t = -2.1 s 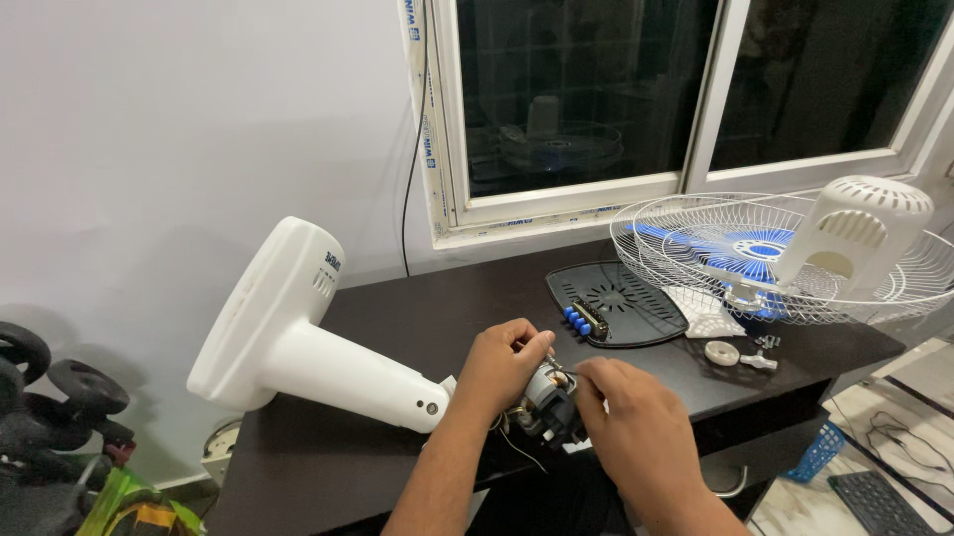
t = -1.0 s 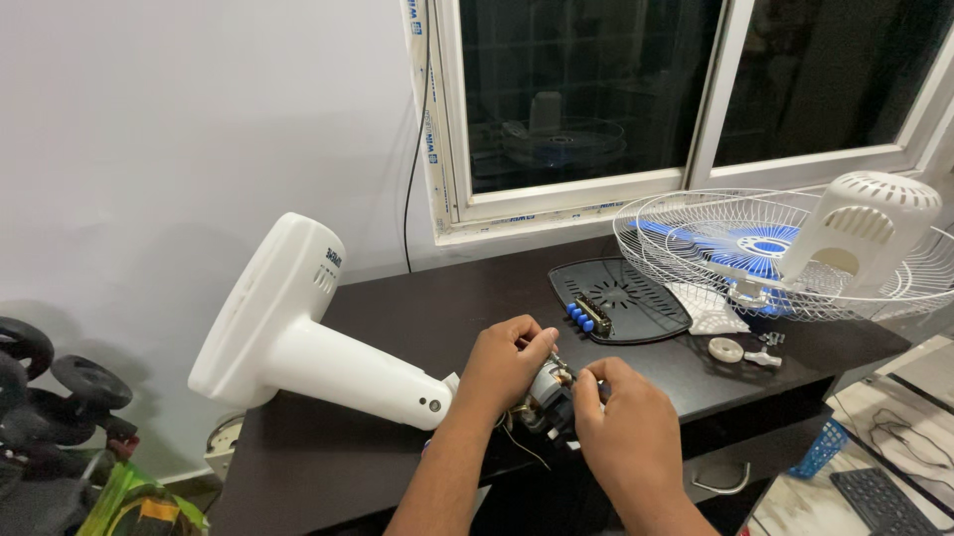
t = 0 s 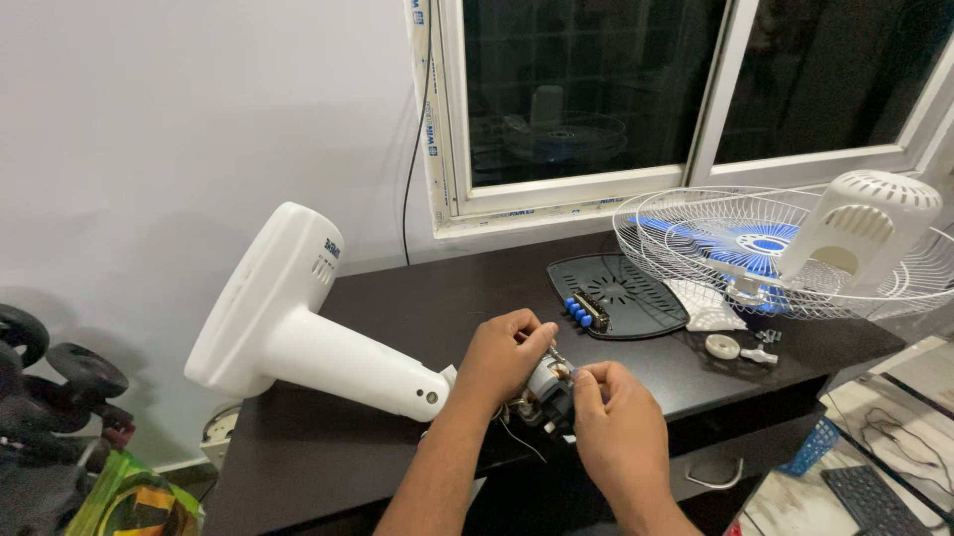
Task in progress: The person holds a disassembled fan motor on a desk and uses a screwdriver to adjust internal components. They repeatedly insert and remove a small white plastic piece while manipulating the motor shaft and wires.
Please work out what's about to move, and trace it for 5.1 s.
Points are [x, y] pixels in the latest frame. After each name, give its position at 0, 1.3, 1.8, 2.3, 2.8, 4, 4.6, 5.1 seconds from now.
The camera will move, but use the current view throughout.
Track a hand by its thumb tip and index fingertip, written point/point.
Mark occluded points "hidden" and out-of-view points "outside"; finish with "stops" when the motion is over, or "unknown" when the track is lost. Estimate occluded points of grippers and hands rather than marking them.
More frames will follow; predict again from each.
small blue screwdriver: hidden [581, 374] hidden hidden hidden hidden [635, 344] hidden
right hand: [582, 372]/[581, 382] [585, 381]/[583, 375] [586, 362]/[588, 381] [587, 364]/[587, 383] [587, 364]/[584, 382] [582, 368]/[588, 382] [645, 361]/[632, 343] [619, 352]/[628, 345]

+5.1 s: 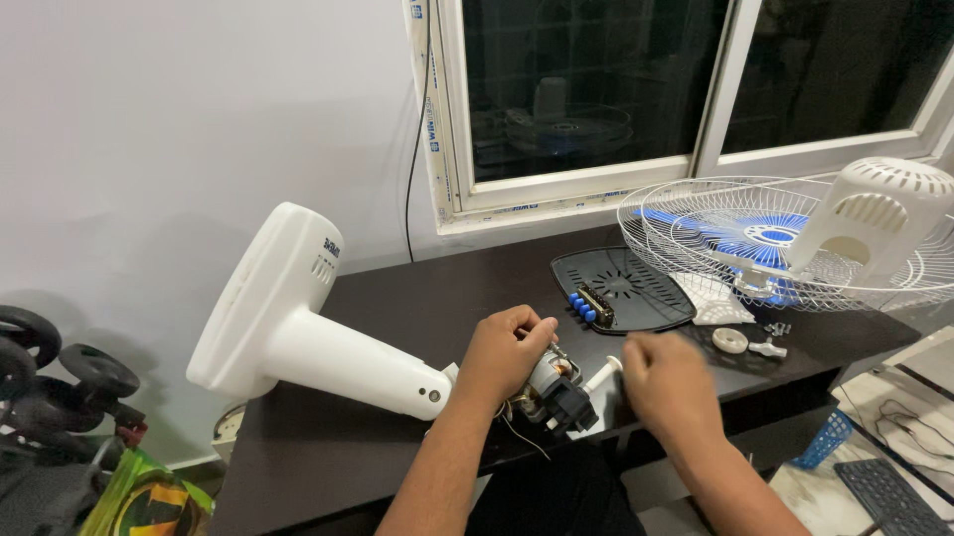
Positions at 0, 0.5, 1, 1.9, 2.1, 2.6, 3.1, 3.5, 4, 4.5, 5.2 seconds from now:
long thin metal bolt: hidden hidden [555, 347] [556, 350] [556, 351] [557, 352] [557, 354] [562, 359] [587, 369] [742, 368] [782, 327]
right hand: [625, 351]/[634, 343] [571, 352]/[576, 358] [565, 358]/[576, 367] [566, 358]/[575, 366] [563, 360]/[573, 362] [560, 364]/[575, 363] [565, 368]/[574, 373] [573, 376]/[575, 377] [600, 387]/[604, 389] [744, 391]/[755, 379] [791, 334]/[798, 333]

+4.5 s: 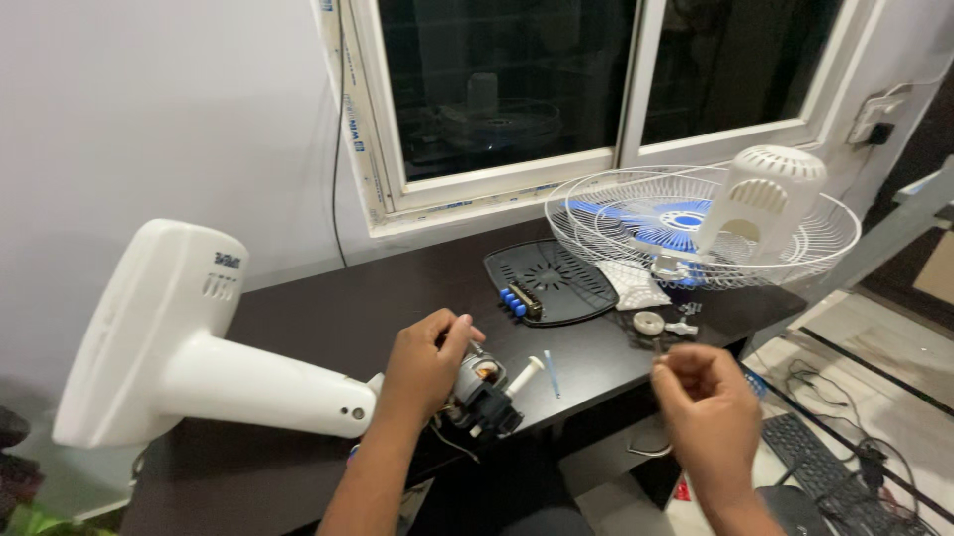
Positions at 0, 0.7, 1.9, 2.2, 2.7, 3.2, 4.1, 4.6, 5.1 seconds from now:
white fan stand with exposed motor: [268, 387] [268, 387] [272, 385] [276, 385] [277, 378] [277, 370] stops
long thin metal bolt: [657, 348] [696, 304] [691, 312] [696, 318] [715, 347] [715, 347] [703, 315] stops
right hand: [662, 369]/[671, 357] [705, 310]/[711, 309] [694, 322]/[702, 318] [700, 325]/[708, 311] [664, 374]/[664, 365] [708, 363]/[720, 351] [710, 322]/[709, 312] [707, 327]/[710, 318] [704, 324]/[709, 320]

